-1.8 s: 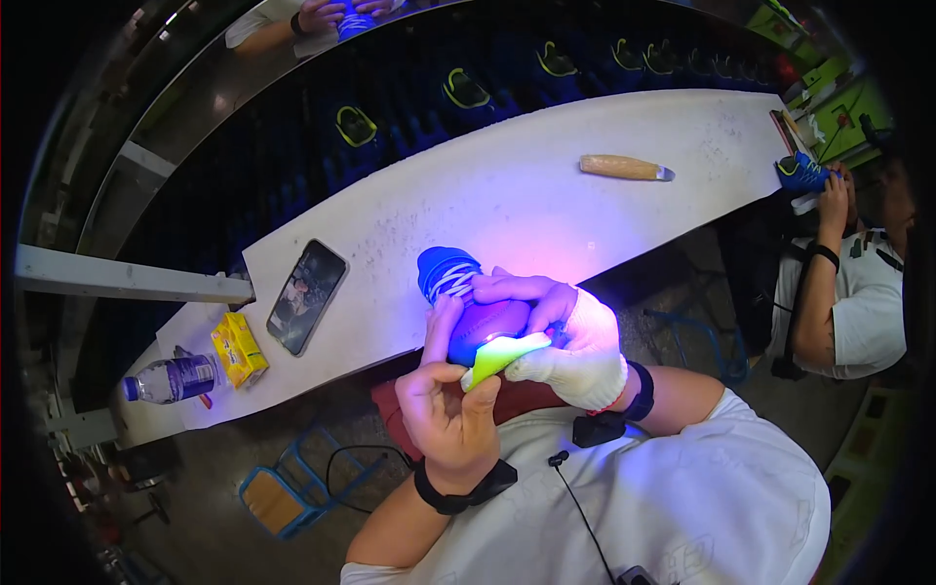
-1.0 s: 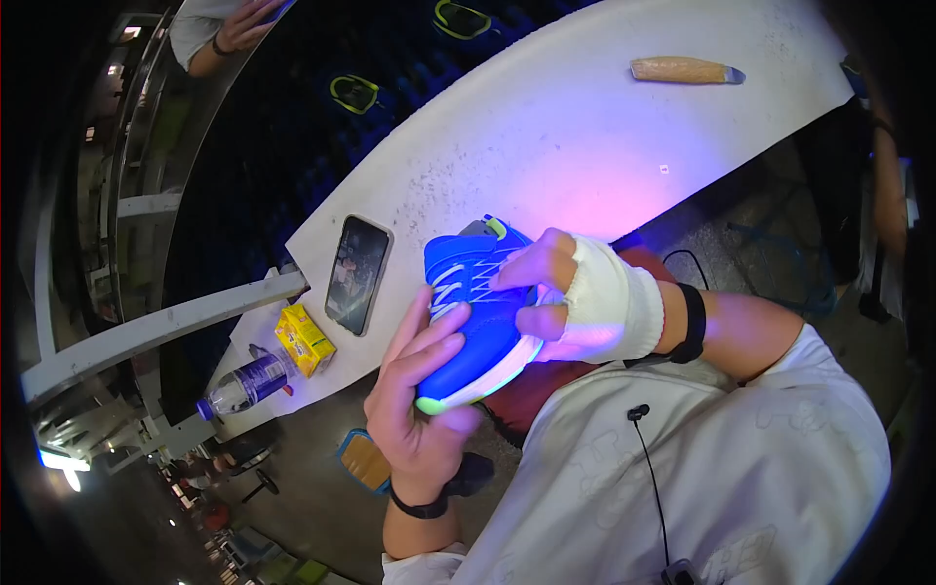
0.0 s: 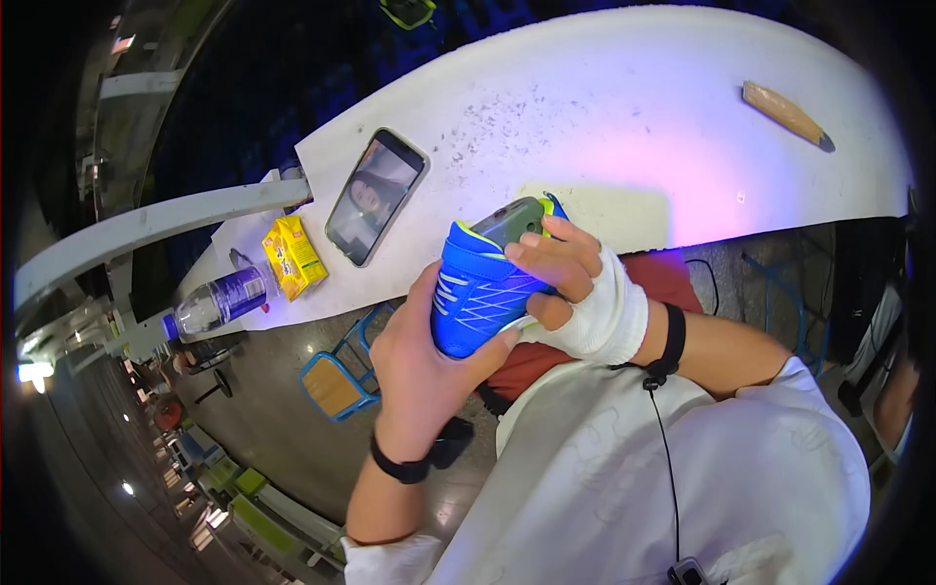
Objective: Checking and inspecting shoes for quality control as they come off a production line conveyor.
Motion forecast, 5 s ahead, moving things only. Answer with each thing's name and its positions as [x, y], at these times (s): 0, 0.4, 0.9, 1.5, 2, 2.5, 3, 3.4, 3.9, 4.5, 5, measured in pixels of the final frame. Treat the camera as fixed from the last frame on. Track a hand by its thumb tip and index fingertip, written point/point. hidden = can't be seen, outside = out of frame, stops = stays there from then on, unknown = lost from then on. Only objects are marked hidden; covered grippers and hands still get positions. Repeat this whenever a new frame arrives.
blue sneaker upper: [487, 281] [652, 242] [630, 260] [691, 216] [566, 238] [489, 216] [599, 142] [665, 308] [532, 282] hidden hidden
white and lime shoe sole: [544, 325] [694, 318] [666, 355] [715, 274] [661, 217] [565, 283] [641, 290] [697, 296] [576, 333] hidden hidden
blue sneaker upper: [412, 22] [412, 22] [412, 22] [412, 22] [412, 22] [412, 22] [412, 22] [412, 22] [412, 22] [412, 22] [349, 57]
left hand: [506, 345]/[439, 258] [621, 318]/[628, 260] [654, 346]/[614, 328] [664, 281]/[652, 253] [613, 294]/[554, 155] [554, 246]/[489, 187] [643, 200]/[539, 137] [639, 327]/[644, 224] [552, 386]/[448, 291] [472, 303]/[410, 240] [356, 32]/[346, 49]
right hand: [523, 312]/[539, 300] [668, 388]/[706, 276] [625, 405]/[649, 324] [758, 303]/[761, 238] [657, 312]/[608, 118] [457, 106]/[466, 126] [602, 53]/[573, 67] [654, 359]/[648, 207] [643, 251]/[601, 189] unknown

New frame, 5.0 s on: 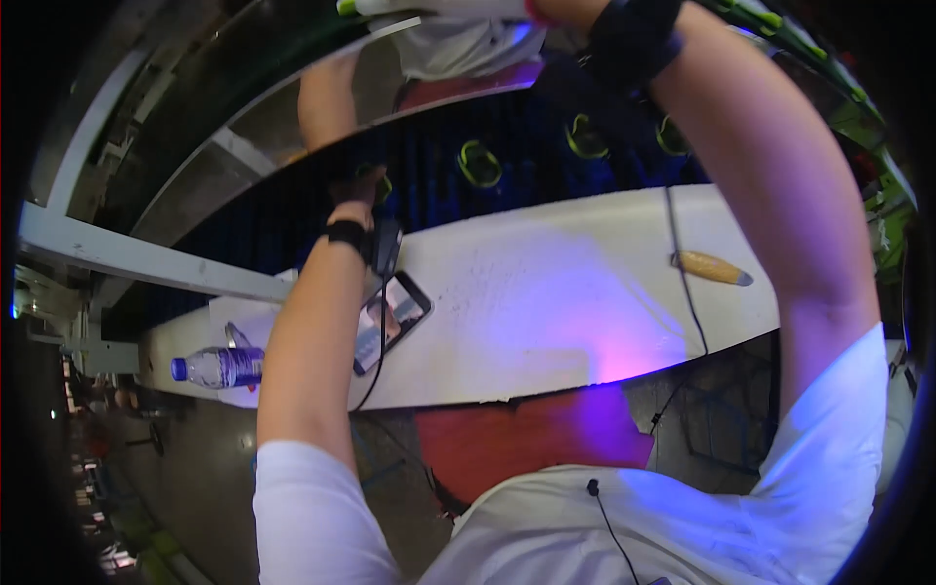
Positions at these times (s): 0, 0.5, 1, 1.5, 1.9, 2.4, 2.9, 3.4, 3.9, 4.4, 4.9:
blue sneaker upper: [377, 190] [472, 256] [590, 314] [566, 370] [559, 401] [557, 418] [537, 412] [508, 410] [473, 408] [506, 404] [591, 386]
white and lime shoe sole: [402, 6] [553, 160] [665, 357] [604, 421] [570, 449] [564, 470] [531, 462] [493, 466] [465, 452] [508, 458] [606, 446]
left hand: [387, 167]/[372, 177] [435, 258]/[469, 260] [595, 342]/[574, 315] [566, 401]/[550, 382] [559, 476]/[527, 449] [547, 488]/[497, 461] [492, 482]/[482, 440] [516, 489]/[476, 442] [472, 459]/[437, 394] [497, 465]/[480, 391] [583, 442]/[567, 417]
right hand: [403, 11]/outside outside [704, 352]/[702, 336] [611, 446]/[634, 410] [574, 459]/[603, 433] [559, 481]/[587, 455] [533, 464]/[567, 433] [522, 454]/[541, 423] [498, 424]/[509, 401] [521, 436]/[551, 401] [584, 483]/[604, 426]

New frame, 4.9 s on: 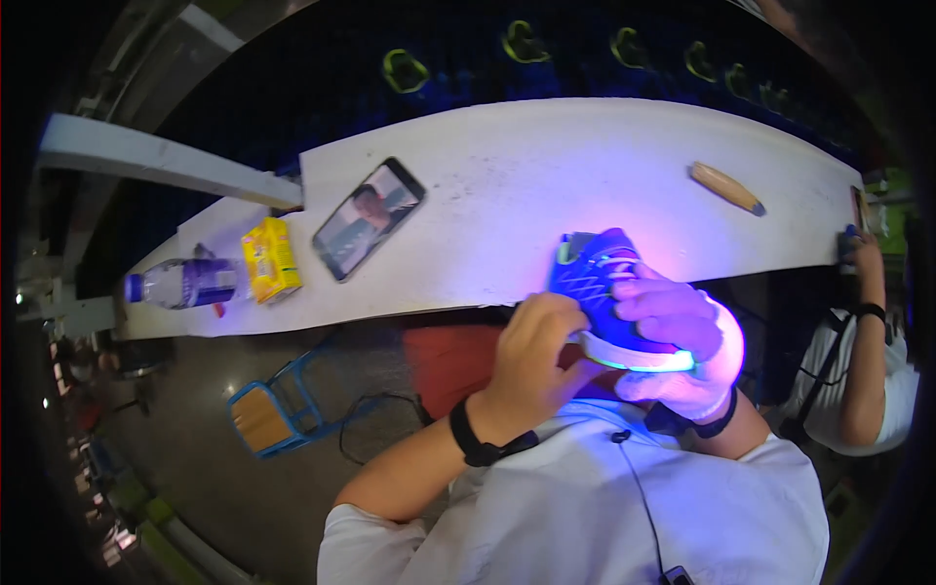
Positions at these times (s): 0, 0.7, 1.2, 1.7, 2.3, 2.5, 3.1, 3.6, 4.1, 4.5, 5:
blue sneaker upper: [611, 288] [647, 270] [573, 253] [521, 220] [659, 254] [666, 304] [554, 301] hidden hidden hidden hidden
white and lime shoe sole: [632, 357] [663, 311] [642, 244] [566, 278] [672, 231] [688, 300] [586, 354] hidden hidden hidden hidden
blue sneaker upper: [407, 82] [407, 82] [407, 82] [407, 82] [407, 82] [407, 82] [407, 82] [407, 82] [407, 82] [335, 87] [533, 216]
left hand: [598, 356]/[585, 323] [620, 325]/[606, 297] [599, 319]/[583, 195] [555, 256]/[507, 207] [652, 306]/[613, 211] [630, 335]/[638, 246] [543, 380]/[478, 288] [421, 306]/[369, 251] [329, 97]/[312, 111] [377, 83]/[350, 96] [521, 216]/[527, 217]
right hand: [610, 400]/[638, 327] [703, 321]/[697, 272] [638, 312]/[621, 176] [532, 141]/[523, 153] [685, 208]/[624, 150] [691, 325]/[661, 210] [635, 281]/[621, 243] [698, 93]/[691, 89] [831, 216]/[828, 202] [853, 188]/[859, 171] outside

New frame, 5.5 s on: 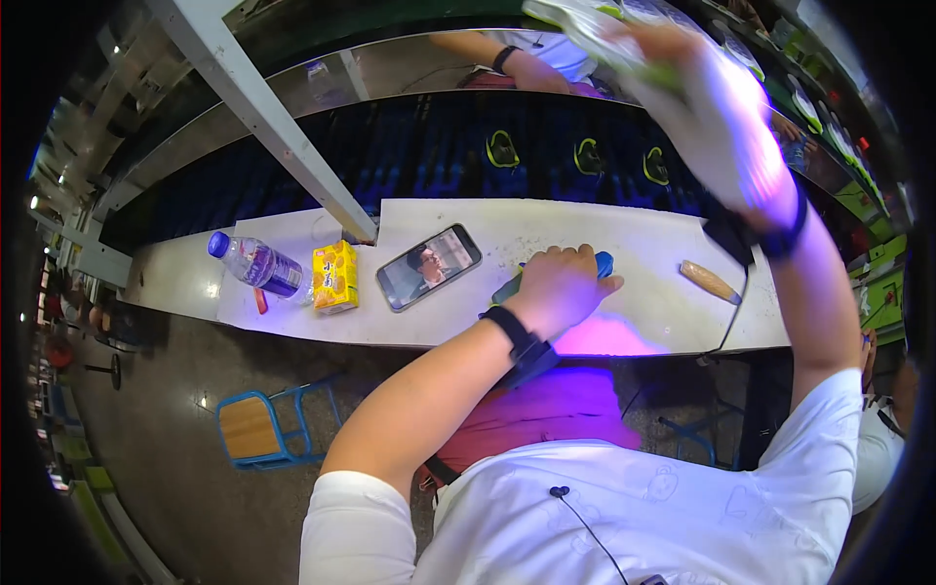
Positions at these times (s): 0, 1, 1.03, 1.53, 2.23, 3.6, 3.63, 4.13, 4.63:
blue sneaker upper: [597, 266] [588, 334] [588, 335] [575, 351] [522, 355] [599, 344] [598, 345] [598, 345] [622, 341]
white and lime shoe sole: [603, 41] [602, 375] [602, 377] [587, 398] [520, 403] [617, 388] [617, 391] [633, 389] [653, 367]
left hand: [602, 289]/[577, 271] [590, 391]/[572, 373] [589, 396]/[567, 375] [577, 412]/[532, 394] [542, 417]/[518, 367] [579, 395]/[581, 358] [582, 400]/[579, 367] [600, 401]/[596, 383] [609, 385]/[614, 354]
right hand: [641, 81]/[632, 49] [608, 390]/[626, 372] [608, 393]/[625, 375] [584, 415]/[610, 390] [543, 394]/[556, 377] [609, 420]/[628, 355] [606, 423]/[626, 358] [614, 419]/[631, 353] [665, 377]/[666, 342]

